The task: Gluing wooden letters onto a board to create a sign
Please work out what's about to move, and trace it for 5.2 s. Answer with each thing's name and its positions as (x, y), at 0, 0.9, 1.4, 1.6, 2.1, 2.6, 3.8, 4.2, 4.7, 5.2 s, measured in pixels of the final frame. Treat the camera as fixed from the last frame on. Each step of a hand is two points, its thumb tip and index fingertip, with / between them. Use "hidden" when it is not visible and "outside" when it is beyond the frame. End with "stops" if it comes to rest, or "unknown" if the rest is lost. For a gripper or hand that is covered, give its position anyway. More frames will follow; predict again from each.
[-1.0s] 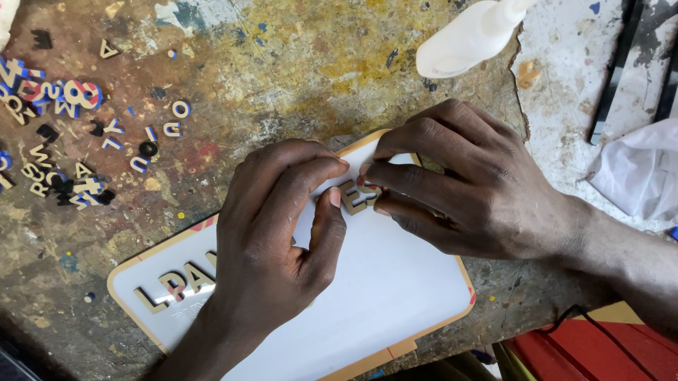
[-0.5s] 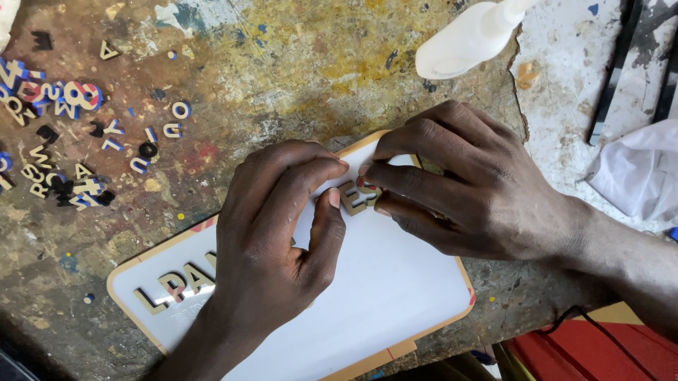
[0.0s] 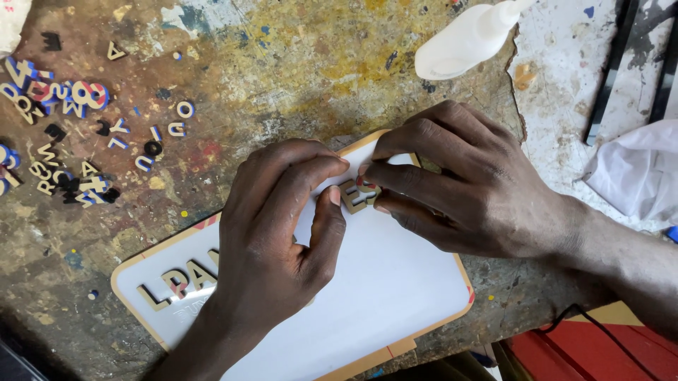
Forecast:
left hand: (326, 187)/(341, 168) (328, 187)/(340, 169) (319, 184)/(337, 168) (320, 186)/(337, 168) (324, 187)/(340, 168) (325, 186)/(339, 168) (324, 186)/(341, 170) (325, 186)/(340, 171) (324, 189)/(341, 170) (225, 324)/(173, 280)
right hand: (376, 202)/(367, 173) (377, 202)/(367, 175) (375, 203)/(369, 174) (375, 203)/(370, 175) (374, 201)/(369, 173) (376, 203)/(368, 175) (379, 203)/(368, 174) (377, 205)/(368, 174) (404, 181)/(384, 141) (433, 191)/(405, 137)

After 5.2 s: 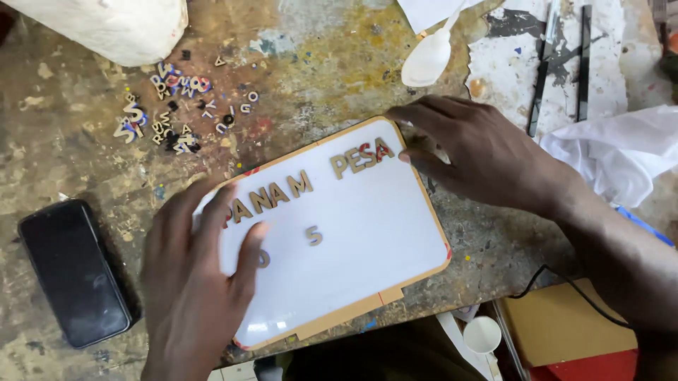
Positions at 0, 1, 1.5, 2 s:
white sign board with tan border and wooden letters: (322, 231) (265, 161) (277, 169) (275, 160)
left hand: (259, 224)/(233, 185) (121, 234)/(28, 185) (79, 198)/(87, 172) (73, 194)/(73, 158)
right hand: (407, 152)/(386, 114) (438, 107)/(458, 36) (470, 115)/(493, 54) (480, 109)/(503, 46)

